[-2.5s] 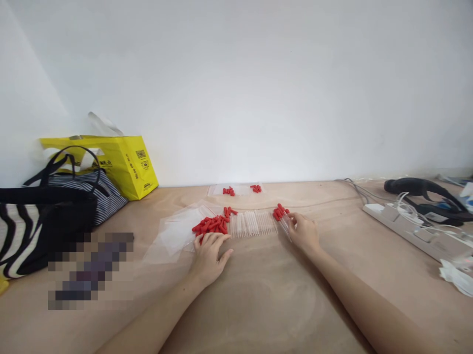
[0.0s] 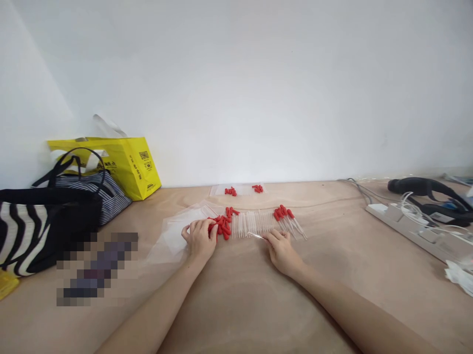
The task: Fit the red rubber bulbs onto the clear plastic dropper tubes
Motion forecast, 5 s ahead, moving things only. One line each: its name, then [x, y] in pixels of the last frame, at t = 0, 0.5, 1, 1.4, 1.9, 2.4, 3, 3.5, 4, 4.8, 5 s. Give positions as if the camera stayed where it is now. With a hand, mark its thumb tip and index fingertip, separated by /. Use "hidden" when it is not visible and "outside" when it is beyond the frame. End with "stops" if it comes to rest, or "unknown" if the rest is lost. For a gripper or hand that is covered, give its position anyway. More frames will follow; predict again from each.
red rubber bulb: [212, 227] [237, 239] [236, 243] [237, 250] [238, 254] [238, 242] [259, 207] [269, 213] stops
clear dropper tube: [258, 236] [255, 238] [251, 244] [253, 249] [253, 254] [254, 244] [270, 216] hidden hidden [275, 225] [275, 225]
clear dropper tube: hidden hidden hidden hidden hidden hidden hidden hidden hidden [267, 229] [260, 239]
left hand: [215, 226]/[215, 226] [234, 242]/[240, 241] [237, 244]/[240, 244] [241, 250]/[242, 253] [245, 254]/[244, 257] [239, 248]/[239, 239] [235, 247]/[237, 243] [228, 240]/[229, 237] [226, 238]/[223, 236] [234, 253]/[236, 254] [237, 259]/[242, 253]
right hand: [270, 241]/[260, 239] [264, 244]/[253, 239] [257, 248]/[247, 244] [261, 250]/[251, 253] [260, 253]/[250, 255] [263, 244]/[257, 245] [271, 218]/[272, 220] [278, 220]/[280, 226] [273, 222]/[275, 224] [277, 234]/[270, 231] [274, 244]/[261, 241]

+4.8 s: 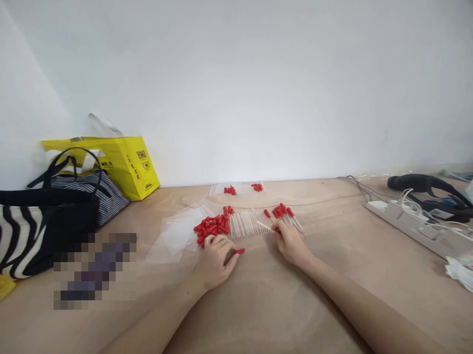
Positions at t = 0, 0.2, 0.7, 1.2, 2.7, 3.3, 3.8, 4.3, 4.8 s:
red rubber bulb: [239, 252] [239, 255] [237, 246] [236, 249] [238, 253] [271, 213] stops
clear dropper tube: [267, 227] [259, 237] [255, 244] [252, 249] [254, 250] [279, 222] stops
red rubber bulb: hidden hidden hidden hidden hidden hidden hidden [229, 230] [236, 243]
left hand: [234, 252]/[236, 253] [236, 258]/[242, 252] [238, 247]/[241, 248] [240, 249]/[240, 252] [243, 252]/[244, 250] [222, 236]/[222, 230] [222, 231]/[224, 230] [227, 232]/[228, 232] [237, 243]/[238, 245]
right hand: [276, 232]/[270, 229] [273, 243]/[261, 239] [263, 246]/[259, 250] [259, 252]/[256, 255] [261, 248]/[256, 249] [279, 221]/[281, 221] [268, 219]/[270, 223] [267, 217]/[269, 222] [270, 244]/[260, 238]

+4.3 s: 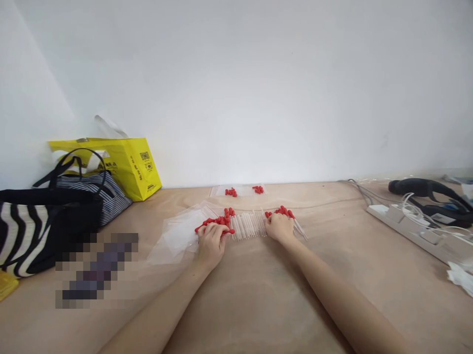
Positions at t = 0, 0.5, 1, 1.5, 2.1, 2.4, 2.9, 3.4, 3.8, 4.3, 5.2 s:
red rubber bulb: [230, 231] [238, 244] [239, 253] [237, 249] [238, 248] [238, 254] [243, 257] [240, 252] [241, 255] [240, 247] [273, 215]
clear dropper tube: hidden [262, 237] [257, 245] [255, 246] [254, 248] [253, 252] [255, 255] [257, 250] [256, 254] [255, 248] [281, 226]
left hand: [228, 233]/[230, 233] [238, 245]/[239, 247] [244, 255]/[242, 256] [244, 252]/[243, 239] [245, 250]/[242, 250] [245, 254]/[245, 256] [247, 259]/[245, 264] [247, 256]/[246, 254] [248, 256]/[247, 259] [244, 249]/[246, 250] [226, 218]/[225, 220]
right hand: [268, 219]/[270, 225] [271, 246]/[261, 240] [266, 249]/[257, 249] [263, 250]/[255, 249] [262, 252]/[252, 247] [264, 254]/[254, 255] [266, 255]/[256, 259] [261, 250]/[255, 254] [260, 252]/[255, 258] [259, 251]/[252, 253] [280, 225]/[282, 226]

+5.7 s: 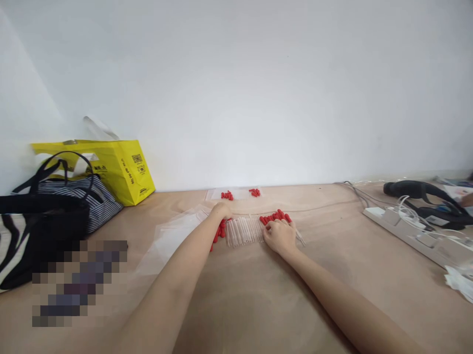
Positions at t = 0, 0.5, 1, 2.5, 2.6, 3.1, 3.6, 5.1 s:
small bunch of red rubber bulbs: [220, 221] [214, 225] [208, 230] hidden hidden hidden hidden hidden
right hand: [267, 228]/[268, 231] [266, 229]/[267, 233] [266, 230]/[267, 233] [257, 256]/[260, 255] [257, 253]/[260, 254] [256, 252]/[257, 257] [255, 260]/[250, 261] [256, 260]/[251, 264]

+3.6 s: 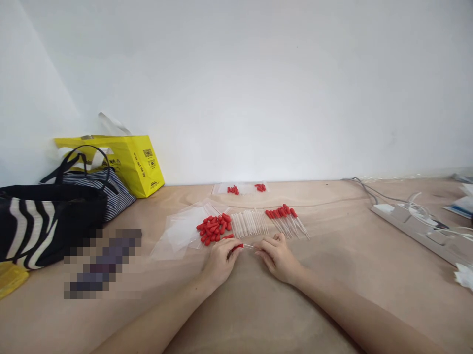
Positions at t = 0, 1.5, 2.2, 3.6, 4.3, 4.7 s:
red rubber bulb: [237, 248] [239, 250] [243, 257] [278, 212] hidden hidden
clear dropper tube: [253, 247] [254, 250] [256, 255] [286, 224] hidden hidden
red rubber bulb: hidden [228, 235] [228, 235] [228, 235] [229, 233] [238, 248]
left hand: [241, 248]/[244, 247] [244, 249]/[246, 251] [248, 257]/[248, 263] [228, 241]/[231, 235] [227, 238]/[228, 238] [238, 251]/[242, 247]
right hand: [260, 250]/[255, 251] [261, 251]/[256, 254] [262, 255]/[255, 259] [288, 223]/[286, 224] [274, 218]/[274, 223] [267, 218]/[269, 221]

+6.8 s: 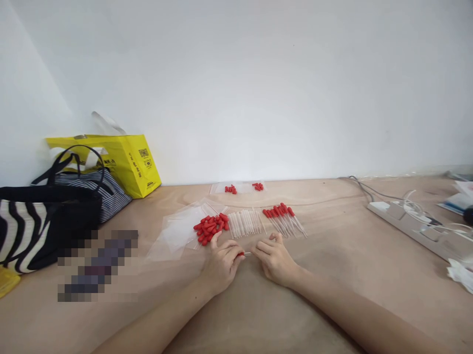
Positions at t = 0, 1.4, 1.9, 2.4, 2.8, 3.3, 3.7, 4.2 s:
red rubber bulb: [240, 254] [263, 212] [269, 210] hidden hidden hidden hidden hidden
clear dropper tube: [253, 253] [274, 222] hidden hidden hidden hidden hidden hidden
red rubber bulb: hidden hidden hidden hidden [212, 232] [235, 249] [237, 250] [237, 244]
clear dropper tube: hidden hidden hidden hidden hidden [264, 225] [255, 245] [253, 245]
left hand: [242, 254]/[245, 258] [225, 242]/[225, 229] [217, 239]/[215, 234] [211, 229]/[212, 229] [215, 230]/[216, 231] [231, 251]/[237, 246] [237, 248]/[241, 250] [236, 246]/[241, 244]
right hand: [264, 256]/[253, 256] [275, 226]/[272, 226] [277, 221]/[277, 220] [265, 221]/[268, 224] [267, 220]/[266, 224] [268, 225]/[267, 228] [271, 248]/[257, 244] [261, 248]/[254, 249]

